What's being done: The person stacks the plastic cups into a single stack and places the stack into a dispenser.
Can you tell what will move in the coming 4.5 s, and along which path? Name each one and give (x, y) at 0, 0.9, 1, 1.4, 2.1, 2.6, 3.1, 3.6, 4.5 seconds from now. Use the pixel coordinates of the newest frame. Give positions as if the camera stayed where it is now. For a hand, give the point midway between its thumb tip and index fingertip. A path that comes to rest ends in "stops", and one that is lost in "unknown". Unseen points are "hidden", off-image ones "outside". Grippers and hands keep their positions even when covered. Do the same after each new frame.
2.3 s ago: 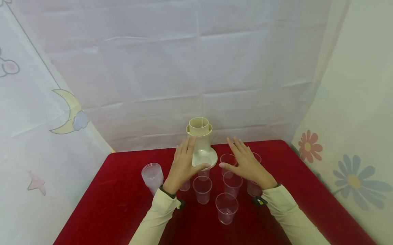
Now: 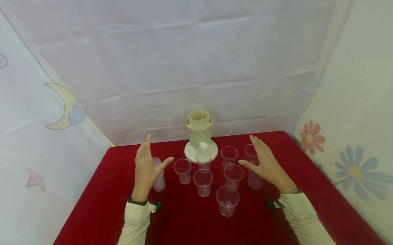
stack of clear plastic cups: (158, 177) (158, 177) (158, 177) (158, 177) (154, 172) (156, 170) stops
clear plastic cup: (255, 179) (255, 179) (255, 179) (255, 179) (255, 179) (255, 173) (254, 171) (255, 164) (250, 155)
left hand: (165, 148) (156, 159) (156, 159) (155, 163) (156, 169) (160, 168) (162, 168) stops
right hand: (250, 150) (259, 156) (260, 157) (262, 161) (265, 170) (262, 172) (262, 170) (264, 164) (259, 155)

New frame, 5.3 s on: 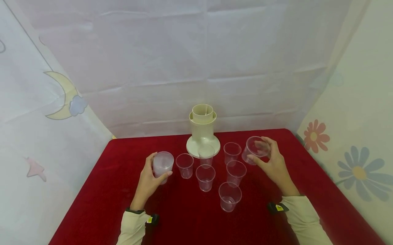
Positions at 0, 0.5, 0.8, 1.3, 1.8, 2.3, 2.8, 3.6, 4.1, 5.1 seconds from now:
clear plastic cup: (255, 150) (250, 150) (247, 149) (243, 149) (239, 150) (234, 149) (227, 147) (217, 145) (211, 145) (201, 145)
right hand: (261, 148) (256, 148) (252, 148) (247, 148) (244, 149) (239, 148) (231, 148) (222, 144) (215, 144) (205, 145)

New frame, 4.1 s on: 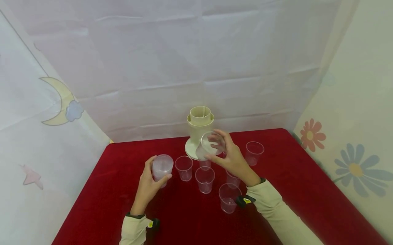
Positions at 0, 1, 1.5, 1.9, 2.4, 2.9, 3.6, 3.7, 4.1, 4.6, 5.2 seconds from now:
clear plastic cup: (210, 146) (200, 147) (193, 148) (186, 148) (179, 152) (172, 152) (169, 155) (168, 155) (167, 158) (164, 166) (163, 166)
right hand: (214, 145) (204, 146) (197, 146) (190, 147) (182, 150) (174, 151) (172, 153) (171, 154) (170, 156) (169, 157) (173, 156)

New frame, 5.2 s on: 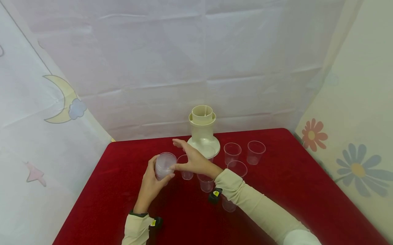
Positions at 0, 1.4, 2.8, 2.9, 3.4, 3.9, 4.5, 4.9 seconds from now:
right hand: (175, 154) (192, 149) (210, 147) (211, 146) (218, 145) (225, 145) (232, 146) (239, 149)

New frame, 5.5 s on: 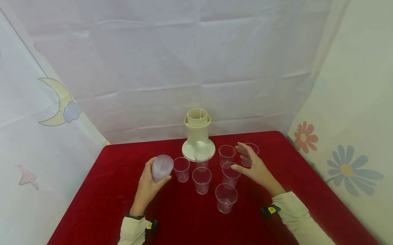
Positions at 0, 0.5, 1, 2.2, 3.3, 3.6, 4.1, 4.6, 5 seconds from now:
right hand: (240, 155) (243, 159) (245, 163) (240, 169) (237, 173) (237, 172) (238, 171) (239, 170) (240, 168)

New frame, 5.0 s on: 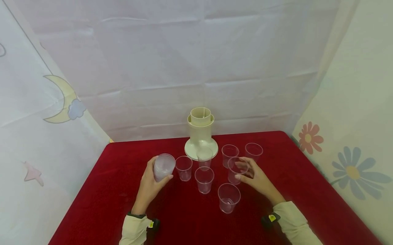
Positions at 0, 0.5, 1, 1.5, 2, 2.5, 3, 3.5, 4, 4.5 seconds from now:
clear plastic cup: (237, 170) (236, 167) (236, 165) (237, 159) (236, 157) (233, 155) (232, 154) (230, 154) (228, 153) (226, 152)
right hand: (243, 168) (243, 165) (243, 162) (245, 157) (243, 155) (241, 154) (239, 153) (237, 152) (235, 150) (233, 149)

